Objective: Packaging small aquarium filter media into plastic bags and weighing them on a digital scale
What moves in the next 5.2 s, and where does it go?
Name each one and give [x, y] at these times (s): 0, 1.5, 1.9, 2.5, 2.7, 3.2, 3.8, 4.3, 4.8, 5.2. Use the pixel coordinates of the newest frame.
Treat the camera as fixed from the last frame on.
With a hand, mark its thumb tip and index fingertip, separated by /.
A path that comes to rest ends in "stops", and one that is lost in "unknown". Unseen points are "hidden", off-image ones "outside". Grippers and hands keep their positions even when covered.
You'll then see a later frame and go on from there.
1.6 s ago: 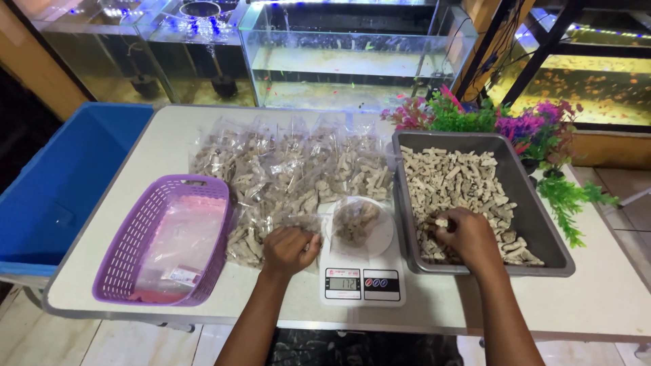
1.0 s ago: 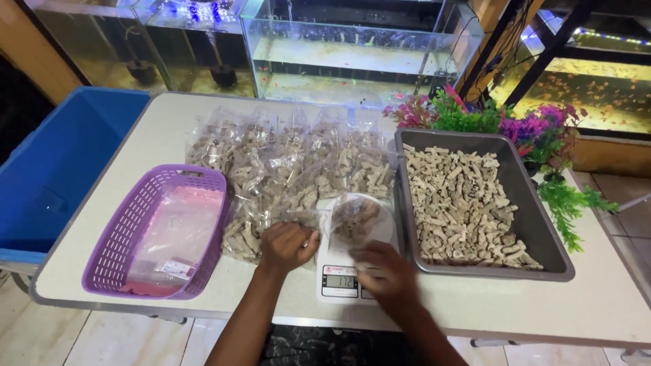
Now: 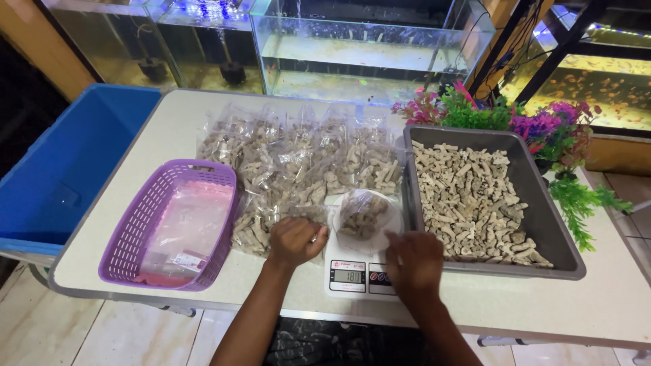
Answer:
right hand: [392, 245]/[389, 237] [418, 247]/[424, 235] [417, 249]/[424, 234] [416, 250]/[424, 237] [420, 253]/[424, 237] [460, 233]/[455, 216] [445, 223]/[449, 207] [446, 224]/[443, 211] [444, 222]/[444, 202] [441, 219]/[442, 211]

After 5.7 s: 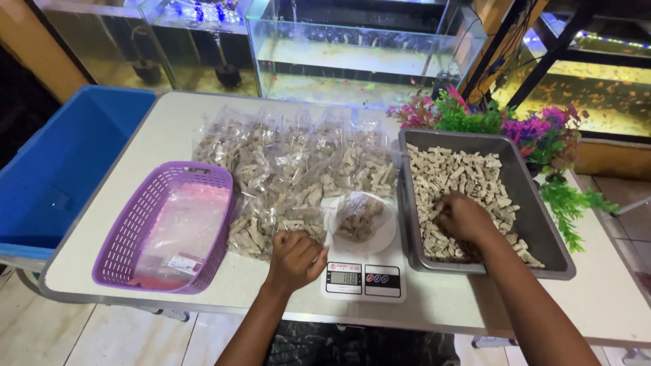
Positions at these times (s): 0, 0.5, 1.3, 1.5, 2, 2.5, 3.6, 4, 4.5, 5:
right hand: [440, 217]/[439, 208] [432, 221]/[430, 210] [439, 233]/[442, 221] [446, 224]/[446, 214] [405, 235]/[395, 225] [358, 226]/[358, 231] [407, 226]/[416, 221] [426, 232]/[419, 222] [424, 249]/[422, 239] [369, 238]/[373, 236]

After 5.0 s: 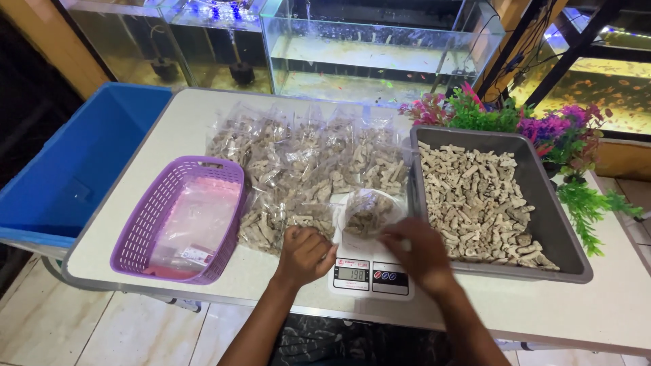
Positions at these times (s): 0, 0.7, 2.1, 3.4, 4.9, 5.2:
clear plastic bag filled with filter media: [368, 213] [368, 213] [368, 213] [334, 256] [263, 257] [265, 251]
left hand: [335, 246]/[329, 249] [333, 244]/[327, 247] [336, 240]/[329, 248] [337, 282]/[335, 241] [287, 267]/[231, 237] [289, 257]/[240, 228]
right hand: [379, 235]/[383, 233] [423, 218]/[424, 209] [370, 260]/[370, 248] [350, 279]/[370, 230] [278, 275]/[283, 249] [289, 267]/[293, 244]

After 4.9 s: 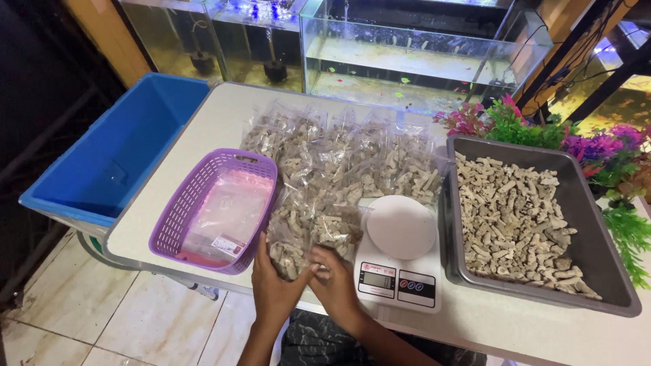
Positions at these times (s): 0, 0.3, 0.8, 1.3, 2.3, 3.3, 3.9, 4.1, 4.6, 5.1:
clear plastic bag filled with filter media: [290, 256] [293, 250] [321, 220] [381, 158] [411, 120] [414, 116] [418, 112] stops
clear plastic bag: hidden hidden hidden hidden hidden hidden hidden hidden [231, 204] [299, 192]
left hand: [313, 269]/[261, 233] [316, 258]/[271, 225] [327, 218]/[302, 194] [390, 180]/[381, 146] [414, 119]/[402, 120] [414, 115]/[402, 99] [294, 188]/[295, 191] [248, 227]/[233, 221] [240, 232]/[235, 232] [281, 225]/[292, 214]
right hand: [304, 275]/[311, 250] [315, 269]/[321, 246] [325, 242]/[338, 207] [397, 175]/[392, 155] [413, 131]/[415, 124] [442, 136]/[439, 124] [467, 222]/[462, 211] [473, 218]/[468, 212] [459, 231]/[464, 219] [460, 226]/[462, 211]

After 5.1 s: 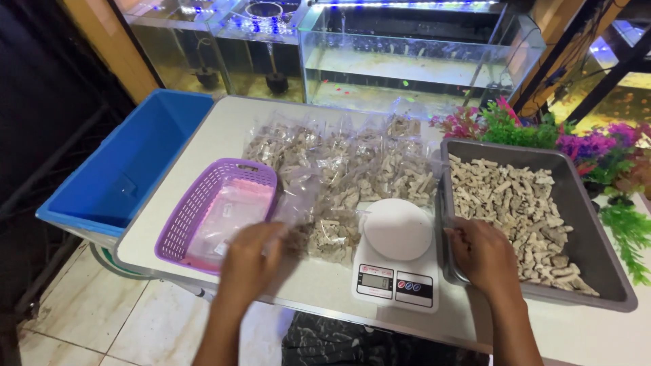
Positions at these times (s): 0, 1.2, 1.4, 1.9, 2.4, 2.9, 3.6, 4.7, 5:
clear plastic bag: [292, 206] [390, 240] [393, 235] [394, 240] [395, 235] [407, 239] [409, 237] [414, 226] [412, 223]
left hand: [275, 239]/[286, 228] [347, 222]/[355, 228] [355, 226]/[358, 229] [358, 229]/[363, 236] [366, 227]/[371, 232] [413, 308]/[412, 216] [409, 284]/[410, 212] [418, 271]/[402, 190] [419, 264]/[400, 190]
right hand: [450, 235]/[452, 221] [430, 251]/[430, 226] [433, 244]/[441, 235] [429, 257]/[425, 234] [431, 249]/[422, 235] [420, 258]/[424, 221] [424, 266]/[430, 215] [478, 209]/[485, 216] [484, 206]/[489, 215]

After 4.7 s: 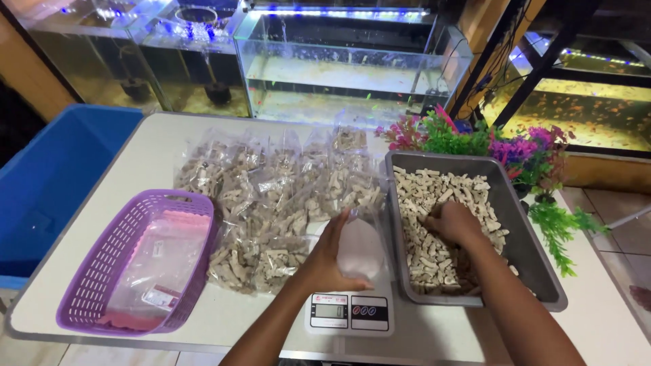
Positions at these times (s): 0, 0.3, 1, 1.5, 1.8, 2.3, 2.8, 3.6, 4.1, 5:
small beige filter media piece: hidden hidden hidden hidden hidden hidden [421, 210] [368, 217] [362, 247] [359, 244]
left hand: [368, 294]/[346, 211] [368, 287]/[345, 209] [365, 290]/[347, 213] [368, 283]/[351, 216] [367, 276]/[351, 212] [372, 269]/[356, 200] [367, 264]/[351, 203] [366, 260]/[349, 205] [381, 298]/[373, 265] [293, 291]/[296, 283]
right hand: [423, 219]/[430, 225] [429, 215]/[433, 224] [383, 241]/[390, 242] [394, 219]/[389, 219] [433, 232]/[437, 227] [442, 245]/[446, 240] [422, 216]/[421, 211] [380, 228]/[371, 220] [398, 218]/[393, 210] [405, 207]/[406, 202]

